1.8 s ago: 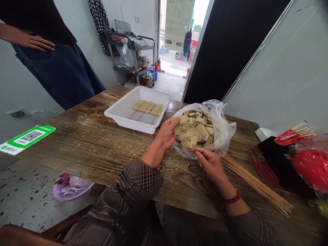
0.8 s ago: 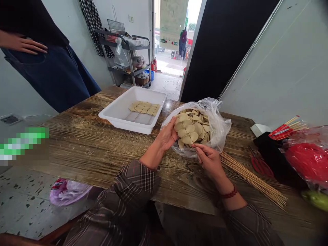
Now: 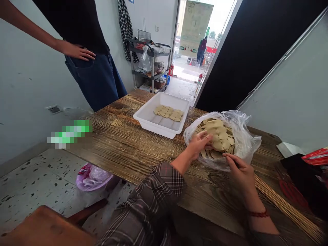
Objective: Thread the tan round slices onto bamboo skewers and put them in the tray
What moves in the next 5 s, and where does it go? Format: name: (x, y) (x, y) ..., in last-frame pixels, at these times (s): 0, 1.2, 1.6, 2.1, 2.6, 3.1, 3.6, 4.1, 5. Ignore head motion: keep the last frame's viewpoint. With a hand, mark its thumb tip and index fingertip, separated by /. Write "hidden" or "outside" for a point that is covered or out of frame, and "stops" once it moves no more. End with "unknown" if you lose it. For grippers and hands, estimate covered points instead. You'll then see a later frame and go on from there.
bamboo skewer loaded with tan slices: (219, 140) (162, 110) (161, 109) (158, 113) (159, 109) stops
right hand: (227, 158)/(224, 156) (160, 110)/(162, 111) (160, 111)/(158, 112) (151, 118)/(153, 119) (173, 108)/(172, 112) (269, 169)/(265, 172) (247, 178)/(245, 181) (256, 177)/(248, 172) (235, 147)/(229, 144)

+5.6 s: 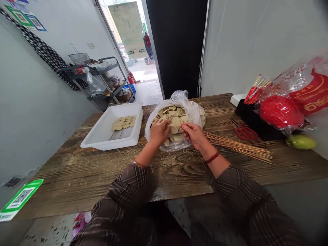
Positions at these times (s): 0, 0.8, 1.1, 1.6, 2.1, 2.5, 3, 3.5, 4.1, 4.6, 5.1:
bamboo skewer: (191, 138) (179, 145) (178, 146) (178, 146) (179, 146) (180, 145) (179, 146) (177, 147) (176, 148) (177, 150) (180, 154)
tan round slice: (168, 126) (158, 129) (158, 131) (159, 131) (159, 130) (162, 130) (163, 131) (160, 134) (161, 135) (163, 133) (165, 134)
left hand: (168, 127)/(170, 126) (157, 130)/(156, 128) (158, 131)/(157, 128) (159, 131)/(158, 129) (160, 132)/(159, 129) (163, 133)/(163, 130) (162, 133)/(161, 130) (159, 132)/(159, 131) (161, 133)/(161, 133) (163, 134)/(163, 132) unknown
right hand: (181, 126)/(179, 128) (170, 141)/(165, 140) (170, 142)/(166, 141) (170, 142)/(166, 141) (170, 143)/(166, 141) (171, 141)/(166, 141) (171, 141)/(167, 140) (171, 143)/(167, 142) (170, 143)/(167, 142) stops

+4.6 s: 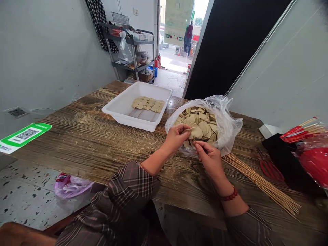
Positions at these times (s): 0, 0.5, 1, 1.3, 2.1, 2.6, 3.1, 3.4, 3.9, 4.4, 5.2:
bamboo skewer: (202, 156) (203, 161) (206, 164) (205, 163) (202, 160) (214, 153) (215, 150) (214, 150) (210, 150) (200, 152) (198, 152)
tan round slice: (193, 132) (193, 133) (197, 133) (197, 133) (196, 132) (210, 129) (213, 128) (213, 128) (205, 131) (192, 138) (191, 139)
tan round slice: hidden hidden hidden hidden hidden hidden hidden hidden (191, 125) (182, 120) (182, 119)
right hand: (196, 145)/(192, 144) (196, 144)/(192, 144) (198, 141)/(195, 145) (197, 142)/(194, 144) (195, 144)/(190, 143) (212, 136)/(207, 137) (215, 135)/(209, 136) (214, 135)/(208, 137) (207, 138)/(201, 139) (196, 146)/(191, 147) (194, 146)/(190, 148)

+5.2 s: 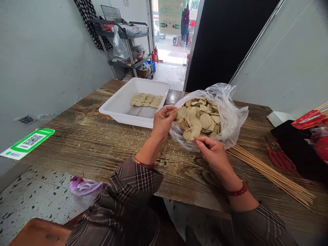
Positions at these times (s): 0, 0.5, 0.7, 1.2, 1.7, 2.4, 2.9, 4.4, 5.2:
tan round slice: (192, 134) (192, 134) (193, 133) (192, 132) (192, 133) (193, 133) (193, 132) (187, 129) (190, 127)
tan round slice: (180, 113) (181, 112) (184, 113) (183, 115) (183, 115) (186, 115) (189, 116) (181, 116) (188, 118)
left hand: (179, 112)/(177, 110) (181, 115)/(180, 113) (182, 115)/(181, 114) (182, 115)/(179, 114) (183, 114)/(178, 115) (183, 117)/(181, 116) (187, 120)/(183, 120) (184, 116)/(183, 115) (186, 116)/(190, 117)

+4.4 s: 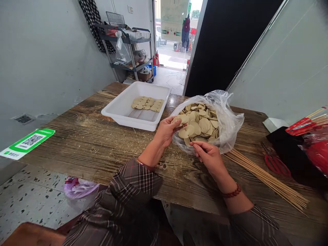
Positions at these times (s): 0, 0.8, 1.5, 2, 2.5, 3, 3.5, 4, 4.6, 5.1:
bamboo skewer: (195, 148) (197, 146) (196, 146) (197, 146) (212, 139) (212, 136) (212, 136) (206, 139) (207, 147) (204, 151)
tan round slice: (187, 133) (190, 131) (190, 131) (191, 133) (210, 127) (211, 126) (211, 127) (203, 130) (202, 141) (200, 145)
tan round slice: (182, 120) (189, 122) (187, 123) (191, 127) (209, 120) (210, 118) (211, 118) (202, 122) (197, 134) (195, 138)
left hand: (185, 120)/(184, 119) (186, 120)/(190, 121) (189, 122)/(188, 121) (194, 127)/(193, 127) (183, 118)/(183, 119) (191, 125)/(192, 121) (192, 123)/(194, 121) (186, 120)/(180, 120) (183, 119)/(178, 120) (183, 119)/(180, 116)
right hand: (194, 145)/(189, 145) (196, 144)/(191, 143) (194, 144)/(189, 144) (195, 143)/(190, 144) (211, 137)/(206, 135) (213, 136)/(207, 134) (213, 135)/(206, 134) (206, 140)/(200, 139) (208, 150)/(203, 150) (206, 153)/(202, 154)

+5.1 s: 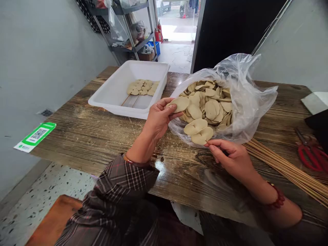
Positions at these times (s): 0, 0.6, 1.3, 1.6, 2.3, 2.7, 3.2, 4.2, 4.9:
tan round slice: (179, 105) (181, 105) (181, 106) (184, 105) (187, 107) (182, 109) (186, 113) (190, 110) (191, 111)
left hand: (178, 103)/(176, 100) (180, 106)/(177, 103) (182, 107)/(178, 105) (183, 109)/(180, 106) (184, 109)/(180, 107) (180, 106)/(178, 107) (184, 108)/(182, 109) (189, 112)/(183, 111) (194, 117)/(188, 112)

